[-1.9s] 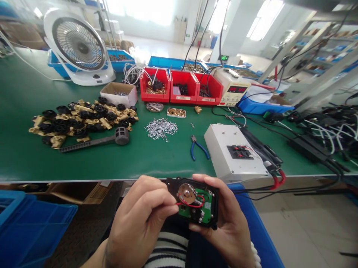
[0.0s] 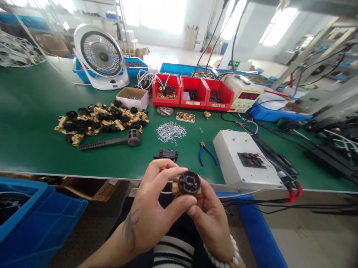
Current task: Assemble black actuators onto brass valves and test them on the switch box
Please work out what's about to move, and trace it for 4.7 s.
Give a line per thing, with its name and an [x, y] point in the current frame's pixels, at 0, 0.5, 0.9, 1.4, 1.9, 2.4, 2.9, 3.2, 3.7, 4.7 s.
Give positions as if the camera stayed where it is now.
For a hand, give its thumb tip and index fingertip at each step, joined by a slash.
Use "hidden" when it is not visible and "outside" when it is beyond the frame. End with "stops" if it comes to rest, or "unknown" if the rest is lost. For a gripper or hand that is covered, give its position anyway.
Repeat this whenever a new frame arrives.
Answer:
brass valve with black round collar: [188, 185] [173, 179] [173, 184] [178, 201] [176, 190] [171, 192] [166, 196] [162, 196] [155, 199] [149, 189]
blue-handled cutting pliers: [206, 151] [206, 151] [203, 147] [200, 174] [241, 216] [202, 202] [199, 208] [194, 203] [188, 199] [178, 190]
left hand: [194, 195]/[187, 172] [178, 180]/[182, 173] [183, 188]/[182, 173] [176, 201]/[193, 199] [185, 199]/[184, 175] [185, 204]/[176, 173] [186, 209]/[174, 181] [181, 204]/[172, 179] [174, 201]/[168, 186] [167, 197]/[159, 178]
right hand: [188, 206]/[186, 176] [194, 170]/[193, 164] [202, 153]/[202, 148] [212, 174]/[203, 189] [240, 217]/[203, 211] [192, 196]/[185, 227] [187, 199]/[177, 239] [185, 196]/[177, 235] [176, 195]/[171, 232] [165, 188]/[163, 226]

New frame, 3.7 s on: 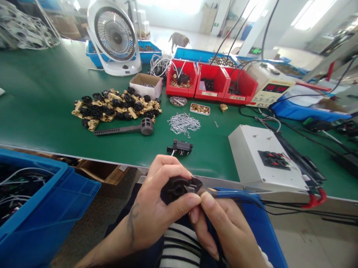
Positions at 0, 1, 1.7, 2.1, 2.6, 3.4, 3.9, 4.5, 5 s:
brass valve with black round collar: [176, 191] [169, 180] [160, 181] [170, 180] [171, 180] [166, 180] [168, 171] [198, 190] [187, 179]
blue-handled cutting pliers: [215, 196] [201, 185] [205, 170] [208, 147] [211, 149] stops
left hand: [197, 195]/[190, 179] [189, 190]/[179, 170] [184, 182]/[174, 179] [186, 186]/[181, 168] [176, 176]/[180, 160] [176, 181]/[178, 166] [178, 173]/[178, 164] [195, 151]/[186, 145] [178, 142]/[183, 128]
right hand: [200, 189]/[191, 224] [187, 180]/[182, 218] [197, 162]/[188, 184] [204, 157]/[204, 153] [184, 176]/[184, 180] [177, 175]/[183, 186] [165, 192]/[166, 166] [197, 205]/[191, 176] [192, 185]/[187, 170]

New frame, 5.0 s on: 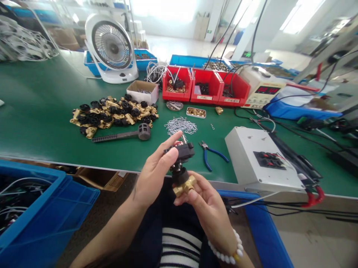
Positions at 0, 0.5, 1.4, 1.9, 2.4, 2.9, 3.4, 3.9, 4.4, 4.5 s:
black actuator with circuit board and cable: [181, 153] [185, 161] [201, 169] [175, 160] [175, 159] [172, 160] [179, 167] [179, 169] [175, 156] [176, 155]
brass valve with black round collar: [183, 183] [190, 185] [209, 201] [182, 173] [183, 173] [181, 175] [189, 189] [190, 193] [184, 171] [184, 168]
blue-handled cutting pliers: [210, 153] [210, 153] [210, 153] [210, 153] [210, 153] [210, 153] [210, 153] [210, 153] [210, 153] [202, 151]
small metal retaining clip: hidden hidden hidden hidden hidden [185, 148] [184, 170] [179, 177] [181, 161] [181, 159]
left hand: [172, 147]/[178, 133] [183, 164]/[183, 138] [206, 206]/[194, 163] [182, 176]/[174, 154] [182, 176]/[173, 152] [182, 179]/[171, 153] [188, 191]/[175, 155] [189, 195]/[178, 157] [184, 175]/[176, 148] [185, 171]/[175, 147]
right hand: [188, 189]/[184, 174] [189, 191]/[186, 173] [233, 160]/[203, 153] [199, 135]/[202, 132] [188, 145]/[188, 143] [188, 147]/[185, 148] [193, 164]/[188, 166] [189, 168]/[183, 178] [201, 152]/[213, 135] [202, 161]/[215, 147]

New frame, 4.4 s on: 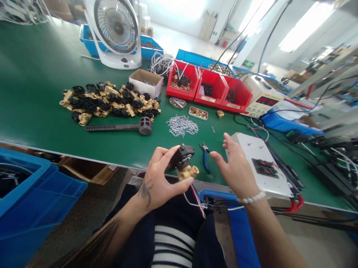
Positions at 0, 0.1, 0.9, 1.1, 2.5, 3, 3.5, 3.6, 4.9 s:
blue-handled cutting pliers: [206, 154] [207, 154] [208, 167] [314, 143] [268, 149] [327, 151] [214, 169] [281, 148] [214, 165]
right hand: [205, 154]/[218, 138] [201, 162]/[214, 149] [216, 165]/[212, 157] [257, 146]/[260, 138] [235, 151]/[234, 144] [243, 153]/[246, 144] [219, 163]/[215, 160] [239, 152]/[238, 147] [219, 166]/[212, 163]

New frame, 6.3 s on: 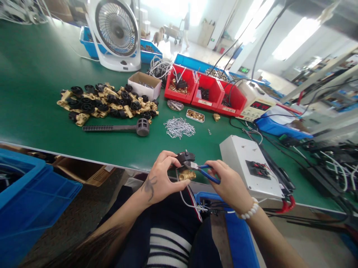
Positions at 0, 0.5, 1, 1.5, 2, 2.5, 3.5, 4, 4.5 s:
blue-handled cutting pliers: [205, 170] [250, 165] [203, 171] [229, 161] [220, 169] [209, 168] [203, 169] [246, 163] [202, 173]
right hand: [214, 170]/[207, 168] [229, 162]/[226, 158] [216, 170]/[210, 168] [223, 161]/[219, 157] [222, 165]/[218, 161] [218, 167]/[210, 163] [218, 169]/[209, 167] [231, 161]/[226, 157] [219, 174]/[209, 172]

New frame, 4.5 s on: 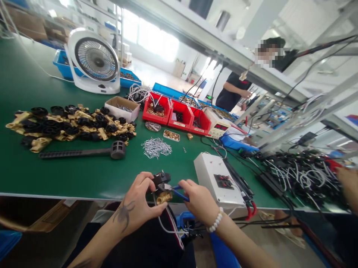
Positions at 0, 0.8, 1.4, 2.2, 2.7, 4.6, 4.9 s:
black actuator with circuit board and cable: [161, 181] [162, 179] [162, 179] [161, 179] [161, 179] hidden [172, 184]
brass valve with black round collar: [164, 197] [165, 196] [165, 195] [164, 196] [165, 195] hidden [173, 203]
blue-handled cutting pliers: [177, 191] [177, 192] [208, 183] [179, 189] [206, 181] [175, 183] [194, 183]
right hand: [193, 191]/[183, 189] [168, 202]/[161, 186] [195, 181]/[190, 176] [190, 188]/[183, 185] [197, 180]/[191, 176] [166, 194]/[180, 183] [177, 191]/[177, 174]

